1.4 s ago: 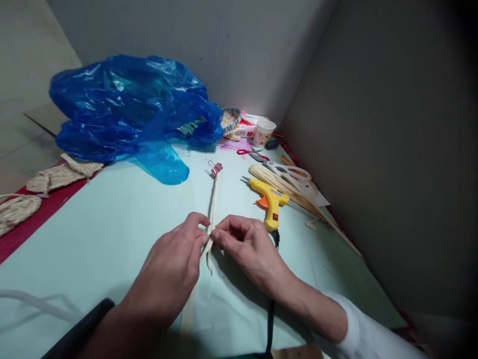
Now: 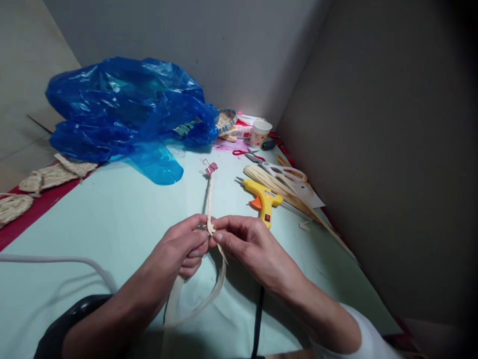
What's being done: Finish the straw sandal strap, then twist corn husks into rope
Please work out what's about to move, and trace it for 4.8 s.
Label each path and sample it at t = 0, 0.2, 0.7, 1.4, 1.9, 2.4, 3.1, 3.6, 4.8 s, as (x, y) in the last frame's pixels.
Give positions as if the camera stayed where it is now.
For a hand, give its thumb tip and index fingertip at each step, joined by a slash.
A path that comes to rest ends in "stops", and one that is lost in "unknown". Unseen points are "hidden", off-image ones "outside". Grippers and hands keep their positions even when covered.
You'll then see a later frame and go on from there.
single corn husk strip: hidden hidden hidden hidden hidden (299, 178) (251, 255) (251, 263) (214, 235)
left hand: (220, 231)/(213, 231) (215, 230)/(209, 227) (217, 232)/(208, 237) (215, 229)/(206, 241) (209, 222)/(201, 237) unknown
right hand: (213, 233)/(202, 236) (215, 236)/(202, 234) (216, 239)/(209, 230) (221, 244)/(217, 255) (322, 195)/(313, 198) (303, 187)/(297, 189) (226, 240)/(239, 257) (232, 248)/(238, 260) (228, 248)/(213, 247)

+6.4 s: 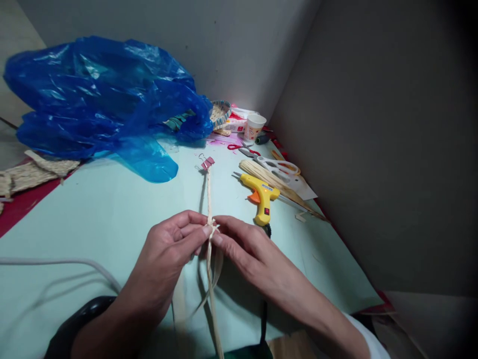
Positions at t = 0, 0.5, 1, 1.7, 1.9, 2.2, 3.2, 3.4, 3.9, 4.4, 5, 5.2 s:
braided corn husk strap: (211, 220) (209, 221) (206, 223) (195, 231) (190, 229) (190, 230) (185, 228) (190, 231) (208, 226) (208, 224) (201, 227) (200, 227)
single corn husk strip: (212, 299) (206, 300) (210, 296) (202, 329) (207, 330) (201, 324) outside (182, 342) (232, 324) (238, 346) hidden hidden
left hand: (216, 226)/(211, 229) (212, 225)/(208, 225) (206, 229)/(203, 221) (196, 249)/(193, 280) (197, 245)/(199, 262) (194, 256)/(203, 266) (173, 278)/(189, 263) (180, 269)/(186, 259) (216, 235)/(215, 242) (214, 232)/(210, 247) (208, 236)/(212, 239) (211, 239)/(209, 242)
right hand: (220, 233)/(216, 231) (213, 227)/(221, 255) (209, 234)/(205, 258) (201, 236)/(199, 260) (197, 234)/(198, 260) (196, 235)/(199, 260) (184, 234)/(177, 255) (191, 235)/(191, 258) (212, 234)/(216, 261) (219, 248)/(209, 244) (216, 262)/(206, 263) (207, 277)/(198, 271)

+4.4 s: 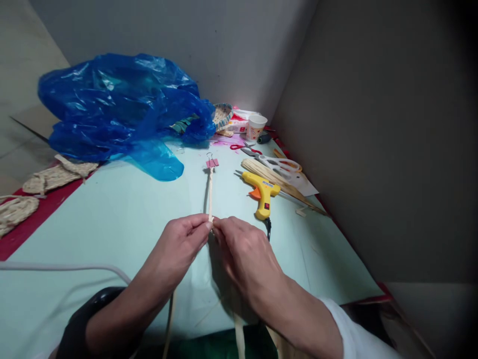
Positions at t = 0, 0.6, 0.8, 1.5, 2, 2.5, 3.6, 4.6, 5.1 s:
braided corn husk strap: (211, 215) (204, 217) (203, 217) (197, 215) (196, 213) (194, 206) (191, 216) (201, 208) (193, 208)
left hand: (216, 222)/(213, 236) (211, 225)/(214, 229) (213, 228)/(212, 232) (199, 225)/(200, 218) (185, 228)/(193, 221) (178, 226)/(188, 241) unknown
right hand: (221, 237)/(212, 234) (217, 247)/(209, 249) (209, 259)/(202, 255) (196, 222)/(195, 237) (198, 224)/(200, 242) (191, 212)/(181, 221) (183, 221)/(189, 240) (195, 213)/(199, 235) (190, 213)/(190, 244)

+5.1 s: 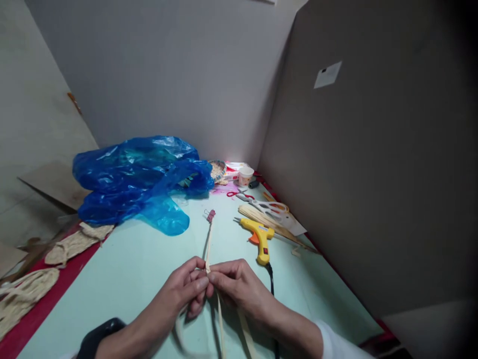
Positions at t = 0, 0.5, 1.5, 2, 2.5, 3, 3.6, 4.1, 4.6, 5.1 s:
braided corn husk strap: (208, 264) (209, 281) (207, 285) (207, 283) (204, 278) (200, 268) (198, 250) (197, 247) (199, 247) (202, 249)
pink binder clip: (211, 214) (211, 214) (211, 214) (211, 214) (211, 215) (212, 199) (215, 190) (220, 219) (208, 234) (209, 239)
left hand: (214, 273)/(209, 277) (211, 284)/(206, 293) (212, 289)/(204, 305) (214, 291)/(200, 310) (214, 284)/(197, 303) (208, 275)/(191, 291) (202, 257)/(186, 267) (204, 250)/(191, 262) (207, 251)/(194, 263) (208, 253)/(195, 264)
right hand: (208, 271)/(209, 301) (210, 283)/(211, 276) (219, 328)/(207, 321) (206, 335)/(196, 336) (208, 208)/(217, 212) (211, 198)/(211, 203) (217, 191)/(217, 193) (223, 211)/(223, 212) (210, 227)/(209, 230) (212, 233)/(210, 236)

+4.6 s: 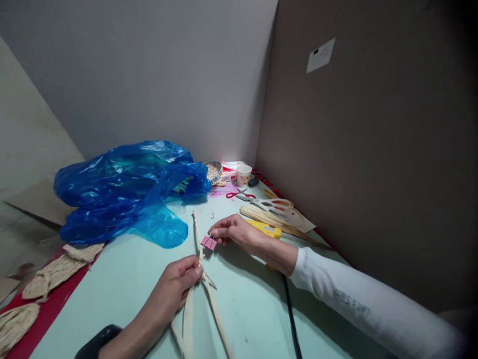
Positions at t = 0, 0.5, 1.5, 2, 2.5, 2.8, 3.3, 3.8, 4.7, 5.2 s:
braided corn husk strap: (200, 259) (203, 261) (211, 227) (210, 228) (209, 229) (213, 228) stops
pink binder clip: (209, 243) (211, 249) (210, 219) stops
left hand: (209, 264)/(196, 279) (210, 267)/(197, 280) (219, 232)/(206, 238) (216, 228)/(219, 231) unknown
right hand: (211, 235)/(210, 239) (213, 242)/(211, 245) (205, 211)/(210, 215) (213, 213)/(215, 212) (205, 234)/(210, 234) (211, 232)/(216, 239) (210, 232)/(216, 239) (208, 233)/(212, 240) (208, 234)/(210, 236) (226, 240)/(220, 241)

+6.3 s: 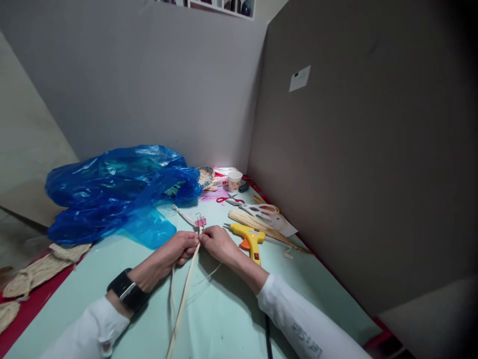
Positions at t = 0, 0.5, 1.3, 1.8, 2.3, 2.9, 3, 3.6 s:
right hand: (200, 237)/(202, 247) (205, 240)/(201, 249) (199, 232)/(198, 240) (208, 243)/(201, 251) (211, 244)/(209, 250) (201, 267)/(193, 266) (199, 266)/(196, 267) (206, 240)/(203, 249)

